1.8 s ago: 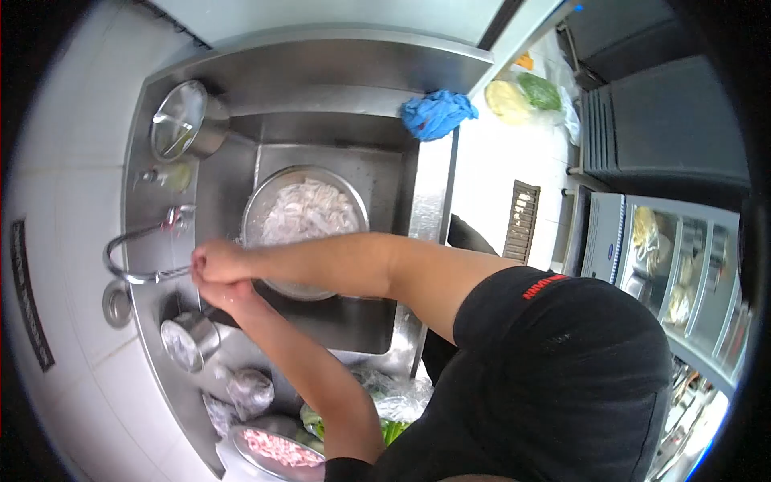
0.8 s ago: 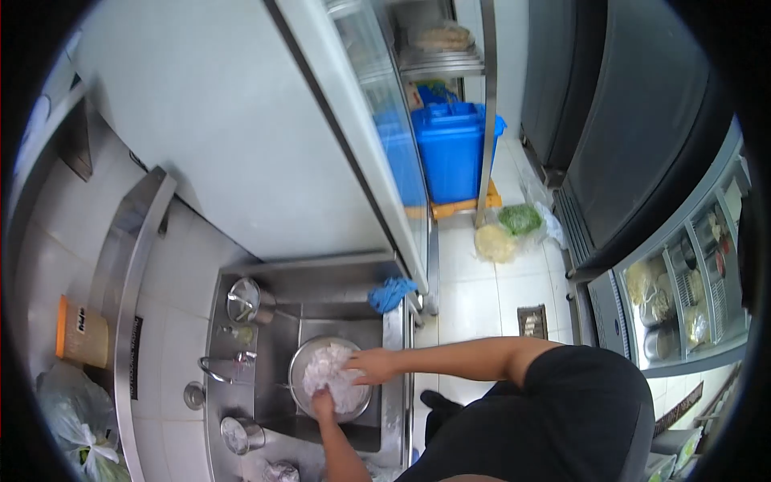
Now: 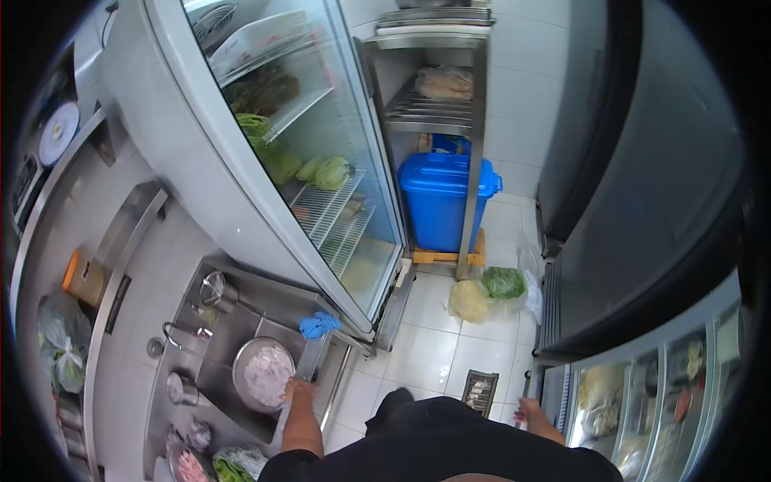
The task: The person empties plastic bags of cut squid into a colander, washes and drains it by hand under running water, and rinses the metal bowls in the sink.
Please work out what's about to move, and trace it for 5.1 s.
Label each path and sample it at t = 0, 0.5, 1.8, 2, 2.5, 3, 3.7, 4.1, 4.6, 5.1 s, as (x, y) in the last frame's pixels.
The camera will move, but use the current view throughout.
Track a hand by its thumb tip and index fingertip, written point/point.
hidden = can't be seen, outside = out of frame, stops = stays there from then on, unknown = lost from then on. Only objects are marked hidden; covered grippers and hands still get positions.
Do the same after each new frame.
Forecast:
large steel mixing bowl: hidden hidden hidden hidden hidden (388, 316) (246, 398) (205, 414) (175, 424) (196, 417)
small crumpled plastic bag: (198, 431) (198, 431) (198, 431) (198, 431) (198, 431) (198, 431) (198, 431) (198, 431) (196, 432) (172, 423)
left hand: (317, 385)/(287, 378) (303, 380)/(287, 379) (480, 381)/(477, 399) (492, 389)/(491, 409) (507, 436)/(512, 441) outside outside outside (201, 428)/(192, 424) (160, 419)/(158, 416)
right hand: (519, 400)/(518, 402) (527, 132)/(528, 127) (467, 87)/(463, 88) (466, 89)/(461, 90) (486, 110)/(475, 111) (422, 240)/(415, 223) (223, 362)/(215, 360) (190, 389)/(179, 387) (185, 430)/(173, 414) (212, 428)/(204, 420)

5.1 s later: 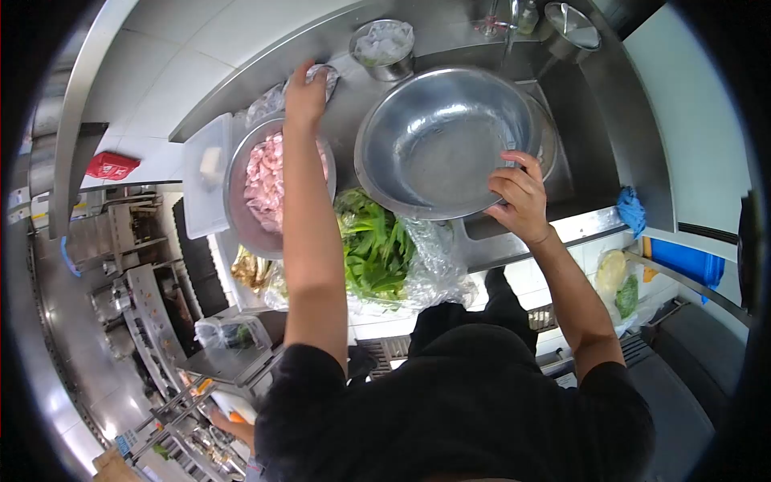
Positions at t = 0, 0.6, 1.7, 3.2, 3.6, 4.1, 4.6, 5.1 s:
large steel mixing bowl: (448, 142) (416, 137) (553, 111) (424, 133) (412, 130) stops
clear bag of leafy greens: (367, 253) (367, 253) (349, 262) (353, 275) stops
left hand: (321, 72)/(314, 63) (400, 269)/(388, 259) (447, 265)/(437, 248) (386, 192)/(367, 185) (402, 216)/(357, 216) (495, 132)/(471, 135) (480, 134)/(480, 132) (486, 123)/(478, 131)
right hand: (487, 206)/(495, 188) (503, 162)/(518, 134) (601, 132)/(604, 116) (495, 109)/(495, 99) (489, 87)/(484, 95) (512, 113)/(510, 103) (492, 130)/(492, 131) (501, 144)/(495, 137)

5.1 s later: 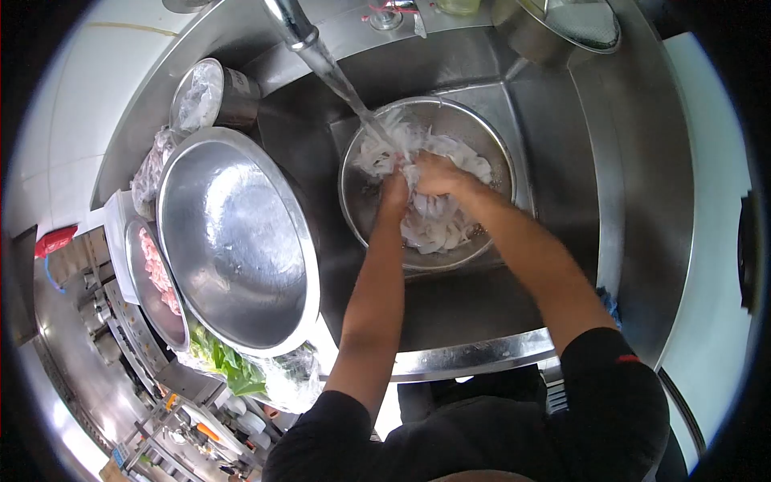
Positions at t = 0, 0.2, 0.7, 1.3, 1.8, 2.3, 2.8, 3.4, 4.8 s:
perforated steel colander: (428, 183) (428, 183) (428, 183) (428, 183) (428, 183) (428, 183) (428, 183) (427, 212) (253, 392)
pile of cut white squid: (424, 183) (429, 191) (429, 186) (422, 213) (422, 213) (422, 213) (422, 213) (426, 213) (260, 384)
left hand: (404, 160)/(400, 165) (407, 189)/(389, 177) (428, 226)/(410, 200) (429, 277)/(409, 258) (456, 250)/(449, 216) (441, 250)/(437, 224) (417, 253)/(403, 230) (383, 260)/(351, 252) (117, 394)/(112, 377)
right hand: (425, 191)/(419, 177) (451, 184)/(456, 154) (439, 191)/(429, 165) (477, 140)/(482, 132) (478, 156)/(477, 142) (460, 119)/(457, 108) (495, 129)/(498, 124) (492, 182)/(506, 172) outside

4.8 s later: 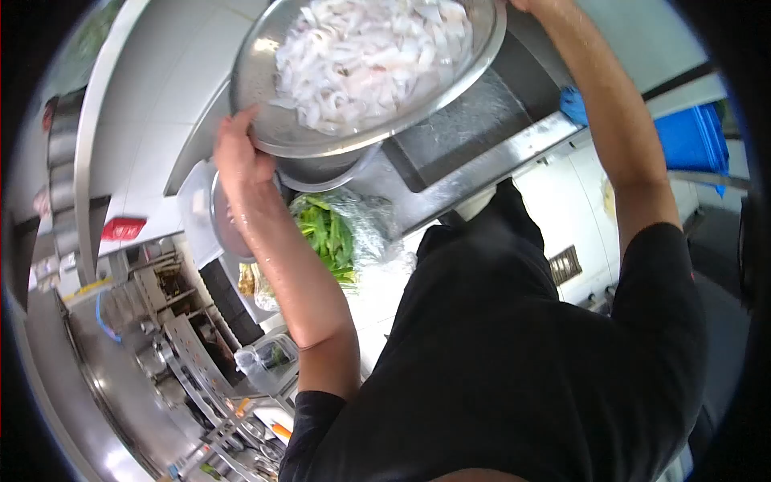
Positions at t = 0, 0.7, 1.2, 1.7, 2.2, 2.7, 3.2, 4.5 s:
perforated steel colander: (367, 63) (322, 125) stops
pile of cut white squid: (371, 60) (327, 127) stops
left hand: (251, 117)/(249, 113) (279, 178)/(270, 176) (282, 211)/(280, 218) (331, 212)/(321, 221) (309, 164)/(296, 163) (301, 216)/(289, 211) (278, 175)/(276, 169) (281, 123)/(311, 119)
right hand: outside (354, 62)/(362, 57) (373, 32)/(384, 36) (381, 7)/(387, 10) (346, 53)/(345, 53) (338, 110)/(342, 109) (455, 29)/(443, 6) (284, 131)/(305, 128)

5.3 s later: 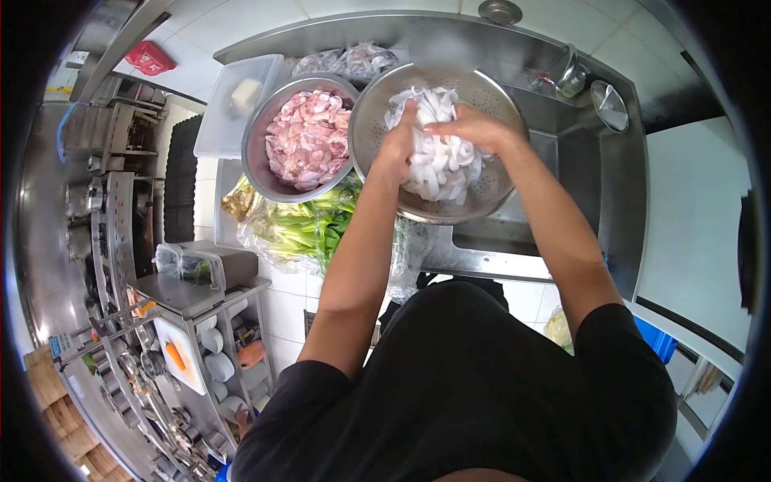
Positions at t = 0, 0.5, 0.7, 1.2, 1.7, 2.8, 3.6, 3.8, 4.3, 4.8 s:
left hand: (411, 105)/(427, 126) (408, 98)/(428, 112) (423, 107)/(419, 116) (426, 112)/(438, 127) (419, 111)/(413, 127) (419, 107)/(423, 118) (413, 105)/(417, 118) (439, 114)/(403, 104) (407, 108)/(417, 118) (419, 112)/(418, 133)
right hand: (429, 128)/(434, 119) (423, 122)/(420, 128) (439, 133)/(440, 125) (429, 138)/(429, 138) (427, 124)/(426, 120) (417, 130)/(416, 137) (430, 124)/(434, 122) (453, 145)/(466, 142) (416, 115)/(423, 117) (424, 137)/(428, 139)

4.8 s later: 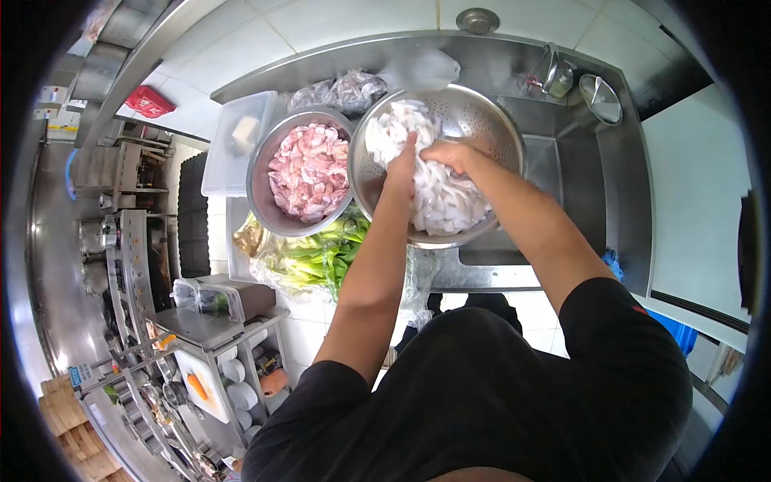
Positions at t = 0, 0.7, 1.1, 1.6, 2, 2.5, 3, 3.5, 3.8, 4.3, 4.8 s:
left hand: (411, 136)/(414, 156) (428, 142)/(414, 153) (419, 154)/(414, 157) (419, 139)/(400, 148) (430, 158)/(408, 165) (426, 139)/(421, 146) (412, 135)/(415, 143) (426, 143)/(437, 164) (421, 144)/(401, 163) (412, 131)/(406, 151) (435, 129)/(433, 148)
right hand: (418, 160)/(423, 161) (431, 161)/(438, 159) (422, 159)/(425, 157) (412, 155)/(413, 146) (441, 166)/(450, 155) (434, 149)/(437, 133) (421, 145)/(423, 140) (426, 163)/(425, 157) (439, 163)/(453, 148) (430, 137)/(445, 131) (436, 145)/(438, 136)

